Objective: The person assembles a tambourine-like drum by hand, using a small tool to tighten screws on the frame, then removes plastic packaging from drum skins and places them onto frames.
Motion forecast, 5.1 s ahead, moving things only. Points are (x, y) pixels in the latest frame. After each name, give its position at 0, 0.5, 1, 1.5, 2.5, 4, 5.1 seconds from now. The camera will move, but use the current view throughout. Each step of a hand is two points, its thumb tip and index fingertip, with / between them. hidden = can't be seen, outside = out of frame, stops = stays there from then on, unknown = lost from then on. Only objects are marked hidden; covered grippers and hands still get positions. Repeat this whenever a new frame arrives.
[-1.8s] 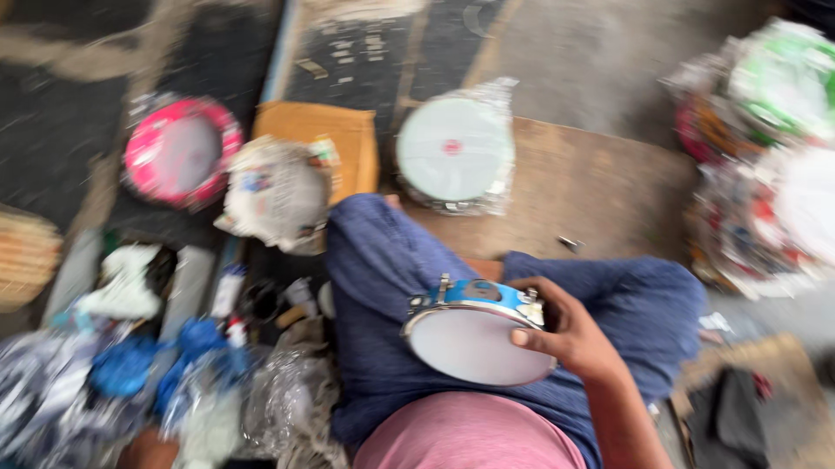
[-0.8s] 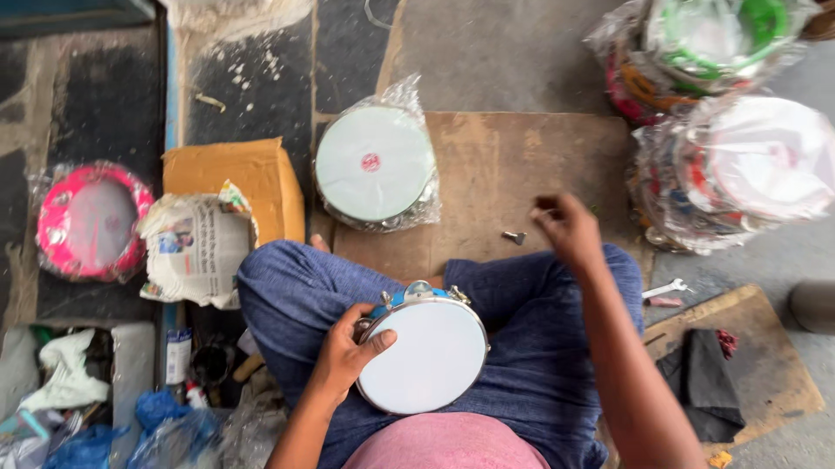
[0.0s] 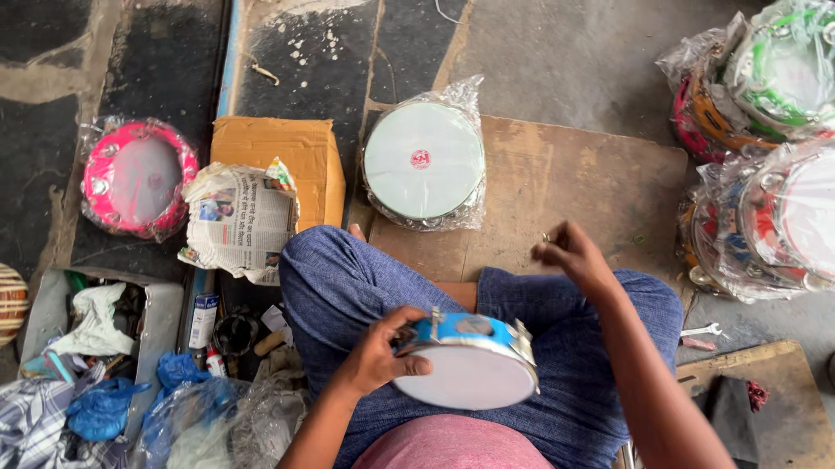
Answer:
blue tambourine with white skin: (467, 361) (517, 339) (502, 316) (503, 317) (509, 314) (507, 315) (492, 332)
small metal drum key: (547, 240) (530, 352) (519, 332) (523, 340) (529, 343) (527, 351) (515, 343)
left hand: (431, 372)/(431, 325) (490, 300)/(492, 262) (511, 358)/(513, 308) (515, 359)/(512, 300) (512, 361)/(503, 296) (512, 365)/(499, 299) (500, 360)/(476, 300)
right hand: (538, 244)/(546, 242) (533, 318)/(533, 316) (529, 322)/(526, 322) (532, 348)/(533, 337) (539, 339)/(534, 341) (538, 334)/(535, 346) (527, 359)/(530, 347)

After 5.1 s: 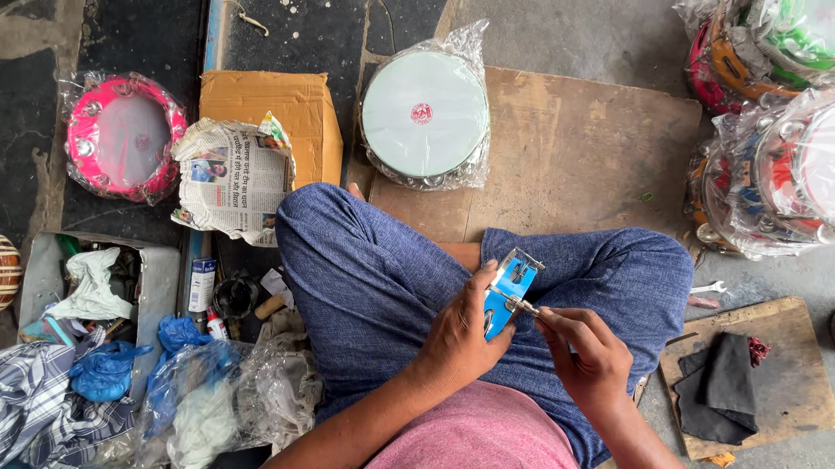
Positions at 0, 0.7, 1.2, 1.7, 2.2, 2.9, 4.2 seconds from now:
blue tambourine with white skin: (506, 297) (503, 296) (503, 298) (510, 301) (520, 314) (519, 309) (523, 306)
small metal drum key: (530, 309) (525, 307) (524, 306) (527, 311) (524, 359) (514, 378) (519, 375)
left hand: (512, 326)/(492, 264) (517, 317)/(488, 269) (507, 317)/(487, 274) (514, 323)/(491, 278) (517, 370)/(497, 314) (530, 326)/(517, 256) (536, 324)/(524, 256)
right hand: (540, 325)/(544, 314) (542, 329)/(535, 315) (541, 303)/(537, 304) (535, 328)/(536, 305) (539, 361)/(530, 363) (530, 382)/(523, 380) (536, 382)/(531, 367)

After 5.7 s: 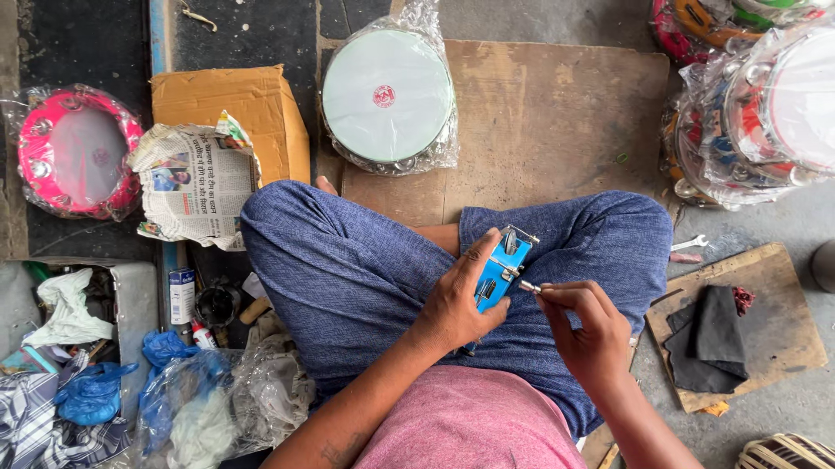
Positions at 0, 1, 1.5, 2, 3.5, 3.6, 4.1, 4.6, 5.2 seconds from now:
small metal drum key: (531, 288) (528, 273) (533, 278) (532, 278) (512, 320) (507, 318) (538, 257) (530, 258) (525, 260)
left hand: (506, 302)/(492, 229) (504, 293)/(487, 226) (508, 296)/(495, 231) (511, 296)/(496, 232) (525, 291)/(502, 209) (524, 284)/(515, 208) (509, 286)/(493, 212) (506, 285)/(490, 215) (503, 288)/(485, 218)
right hand: (544, 299)/(552, 296) (531, 284)/(548, 284) (552, 270)/(553, 276) (536, 290)/(543, 271) (527, 324)/(517, 326) (525, 326)/(519, 331) (546, 266)/(550, 253) (538, 265)/(551, 264) (530, 275)/(534, 255)

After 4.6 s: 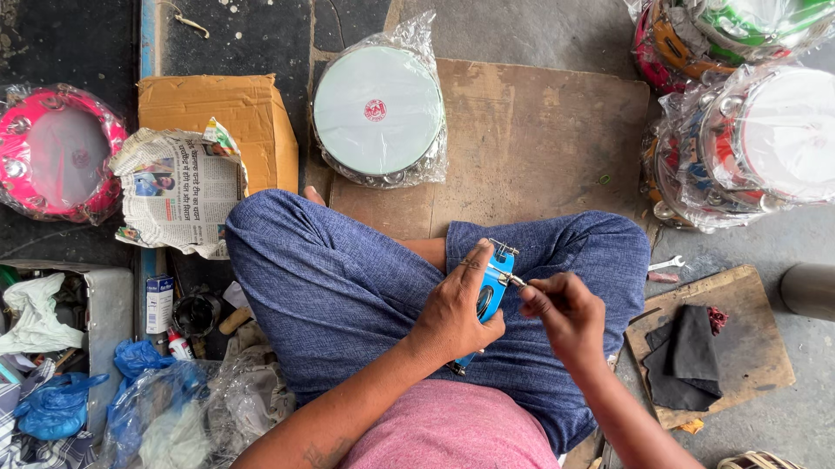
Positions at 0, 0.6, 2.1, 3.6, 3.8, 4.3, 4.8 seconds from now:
small metal drum key: (519, 283) (516, 285) (517, 331) (509, 290) (506, 291) (503, 329) (524, 296)
left hand: (496, 310)/(482, 241) (494, 313)/(477, 244) (514, 312)/(490, 232) (479, 321)/(466, 253) (477, 323)/(464, 257) (498, 340)/(474, 275) (488, 302)/(478, 244)
right hand: (527, 290)/(539, 289) (520, 300)/(525, 280) (512, 339)/(509, 333) (521, 302)/(520, 290) (510, 310)/(520, 287) (519, 322)/(514, 335) (533, 314)/(532, 302)

